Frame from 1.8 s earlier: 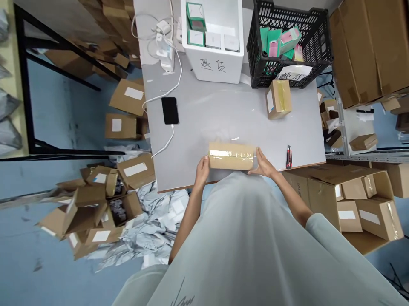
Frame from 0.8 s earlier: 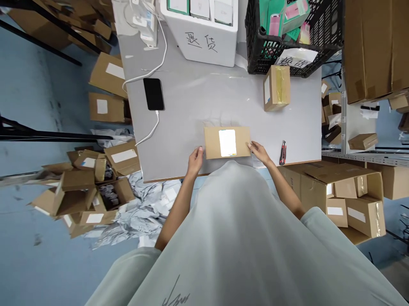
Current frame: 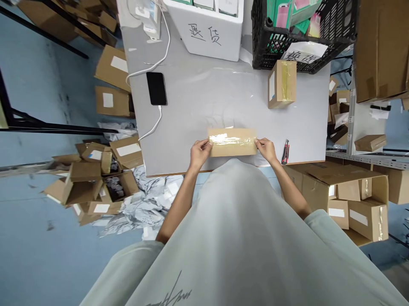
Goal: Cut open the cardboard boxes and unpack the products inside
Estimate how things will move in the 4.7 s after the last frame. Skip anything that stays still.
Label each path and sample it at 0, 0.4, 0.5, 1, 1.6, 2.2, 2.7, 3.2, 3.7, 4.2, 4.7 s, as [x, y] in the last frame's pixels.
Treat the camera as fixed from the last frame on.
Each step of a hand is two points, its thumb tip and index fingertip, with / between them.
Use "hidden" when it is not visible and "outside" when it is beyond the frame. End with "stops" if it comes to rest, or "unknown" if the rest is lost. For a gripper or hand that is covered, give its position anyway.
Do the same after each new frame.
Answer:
left hand: [211, 142]/[210, 141] [206, 140]/[208, 140] [205, 143]/[208, 144] [213, 150]/[212, 146] [213, 139]/[211, 137] [213, 144]/[210, 138] [212, 142]/[210, 141] [215, 128]/[213, 126] [214, 129]/[214, 131] stops
right hand: [254, 138]/[252, 144] [258, 139]/[253, 143] [258, 142]/[253, 144] [250, 147]/[250, 146] [250, 137]/[249, 141] [253, 141]/[254, 137] [251, 142]/[251, 143] [251, 129]/[252, 127] [252, 131]/[250, 132] stops

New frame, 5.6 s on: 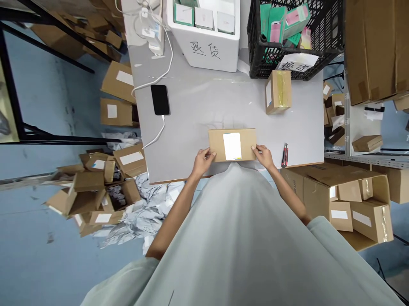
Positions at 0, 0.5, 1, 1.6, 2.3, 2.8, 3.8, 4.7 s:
long taped cardboard box: [233, 145] [233, 146] [244, 145] [249, 142] [255, 136] [259, 138] [255, 142] [249, 136]
right hand: [252, 147]/[251, 148] [250, 145]/[249, 151] [265, 143]/[264, 145] [257, 148]/[255, 141] [270, 142]/[267, 137] [275, 141]/[272, 136] [266, 146]/[266, 140] [259, 140]/[253, 132]

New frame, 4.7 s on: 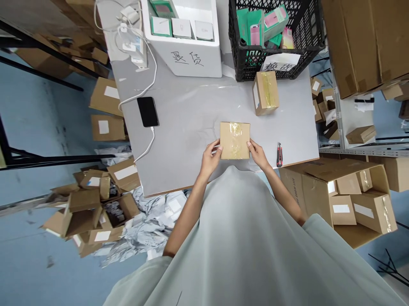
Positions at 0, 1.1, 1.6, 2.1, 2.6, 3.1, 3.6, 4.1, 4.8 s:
long taped cardboard box: [235, 140] [232, 157] [240, 154] [240, 154] [240, 154] [240, 154] [229, 154] [224, 150] [222, 151]
small cardboard box with yellow tape: [266, 93] [266, 93] [266, 93] [265, 92] [293, 98] stops
red and black utility knife: [279, 155] [279, 155] [279, 155] [279, 155] [279, 155] [279, 155] [279, 155] [279, 150] [225, 151]
left hand: [221, 145]/[220, 140] [213, 162]/[208, 163] [228, 143]/[219, 131] [258, 128]/[258, 117] [275, 117]/[275, 108] [225, 139]/[220, 132] [213, 157]/[208, 151] [211, 153]/[205, 146] [212, 155]/[205, 142]
right hand: [248, 143]/[242, 135] [256, 142]/[248, 142] [257, 114]/[270, 109] [258, 108]/[269, 100] [285, 110]/[297, 105] unknown

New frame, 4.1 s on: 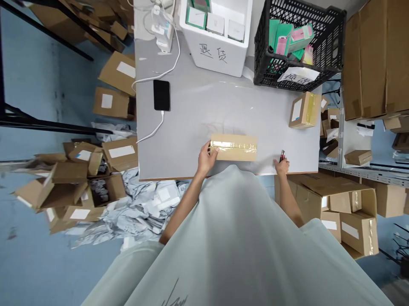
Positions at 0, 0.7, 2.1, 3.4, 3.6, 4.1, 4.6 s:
long taped cardboard box: [233, 148] [231, 148] [231, 148] [247, 149] [249, 148] [250, 150] [258, 149]
red and black utility knife: [282, 158] [234, 149] [242, 150] [269, 159] stops
left hand: [218, 149]/[213, 141] [219, 150]/[214, 136] [220, 153]/[212, 140] [240, 152]/[241, 135] [247, 151]/[253, 137] [248, 154]/[257, 137] [240, 153]/[237, 131]
right hand: [276, 160]/[285, 158] [235, 153]/[233, 144] [247, 152]/[246, 150] [268, 161]/[264, 158] [266, 161]/[262, 159] [268, 160]/[262, 160] [266, 160]/[262, 155]

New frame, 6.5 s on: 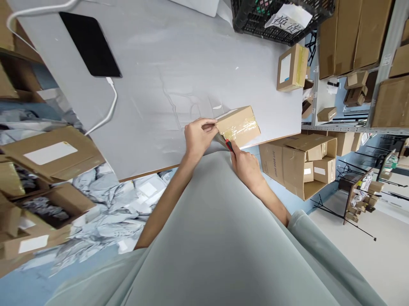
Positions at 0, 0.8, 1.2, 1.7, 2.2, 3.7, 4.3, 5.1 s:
red and black utility knife: [229, 144] [229, 146] [243, 155] [266, 133] [258, 124] [257, 123] [260, 132] [282, 126]
left hand: [217, 127]/[219, 122] [216, 127]/[221, 125] [215, 125]/[221, 123] [253, 124]/[255, 121] [250, 126]/[254, 121] [253, 124]/[253, 123] [253, 125]/[253, 124] [256, 134]/[259, 106]
right hand: [233, 154]/[231, 140] [236, 158]/[233, 146] [249, 165]/[244, 152] [269, 139]/[266, 128] [261, 133]/[259, 120] [259, 132]/[260, 120] [264, 140]/[262, 129] [284, 129]/[278, 123]

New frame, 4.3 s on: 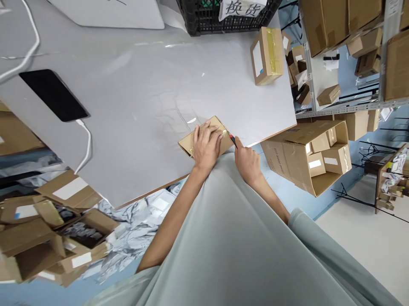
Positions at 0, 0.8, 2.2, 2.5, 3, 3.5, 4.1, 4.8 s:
long taped cardboard box: [206, 139] [207, 137] [214, 134] stops
red and black utility knife: [233, 140] [255, 130] [242, 124] [207, 145] [204, 144] [202, 144] [202, 143] [198, 142]
left hand: [221, 135]/[223, 133] [232, 143]/[224, 112] [207, 155]/[184, 124] [193, 153]/[174, 130] [192, 150]/[188, 135] [192, 149]/[188, 135] [196, 151]/[188, 135] [196, 150]/[187, 134]
right hand: [238, 149]/[237, 136] [255, 134]/[251, 126] [240, 128]/[238, 130] [209, 149]/[201, 143] [207, 147]/[204, 142] [209, 145]/[205, 141] [212, 143]/[199, 141] [210, 141]/[200, 141]

